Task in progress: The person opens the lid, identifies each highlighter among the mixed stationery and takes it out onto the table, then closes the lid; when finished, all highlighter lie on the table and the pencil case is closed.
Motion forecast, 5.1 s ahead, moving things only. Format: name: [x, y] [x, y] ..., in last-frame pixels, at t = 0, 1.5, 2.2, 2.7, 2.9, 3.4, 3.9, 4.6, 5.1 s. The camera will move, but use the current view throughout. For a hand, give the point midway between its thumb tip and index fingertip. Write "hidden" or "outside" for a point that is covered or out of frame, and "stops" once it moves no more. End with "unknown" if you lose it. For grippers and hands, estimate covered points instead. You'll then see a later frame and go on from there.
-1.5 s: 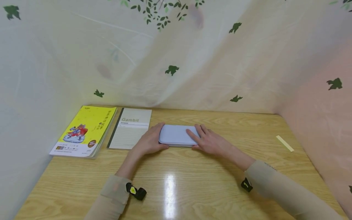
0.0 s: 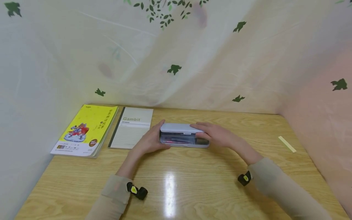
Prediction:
right hand: [194, 130] [200, 115] [201, 111] [204, 109] [205, 110] [205, 110] [207, 109] [209, 114] [200, 122]

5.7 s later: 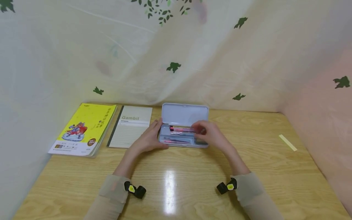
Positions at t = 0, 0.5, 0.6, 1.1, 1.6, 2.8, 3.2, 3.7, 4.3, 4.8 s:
blue highlighter: [187, 133] [187, 133] [187, 133] [187, 133] [188, 130] [193, 130] [207, 128] [221, 127] [232, 127] [236, 127]
right hand: [193, 132] [192, 134] [192, 134] [193, 134] [192, 134] [199, 129] [213, 127] [225, 127] [237, 127] [240, 127]

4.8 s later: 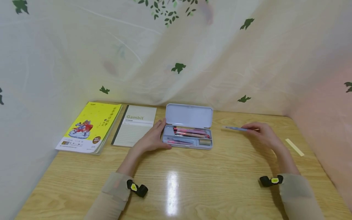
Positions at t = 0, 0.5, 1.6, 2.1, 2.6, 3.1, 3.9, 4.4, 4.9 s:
right hand: [245, 129] [246, 129] [249, 131] [249, 132] [248, 132] [249, 132] [248, 132] [251, 122] [236, 111]

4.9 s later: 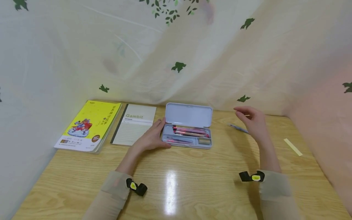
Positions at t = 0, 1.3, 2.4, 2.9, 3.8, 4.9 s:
pink highlighter: [191, 130] [191, 130] [192, 131] [192, 131] [195, 131] [214, 129]
right hand: [236, 110] [202, 127] [199, 133] [199, 133] [199, 133] [217, 130]

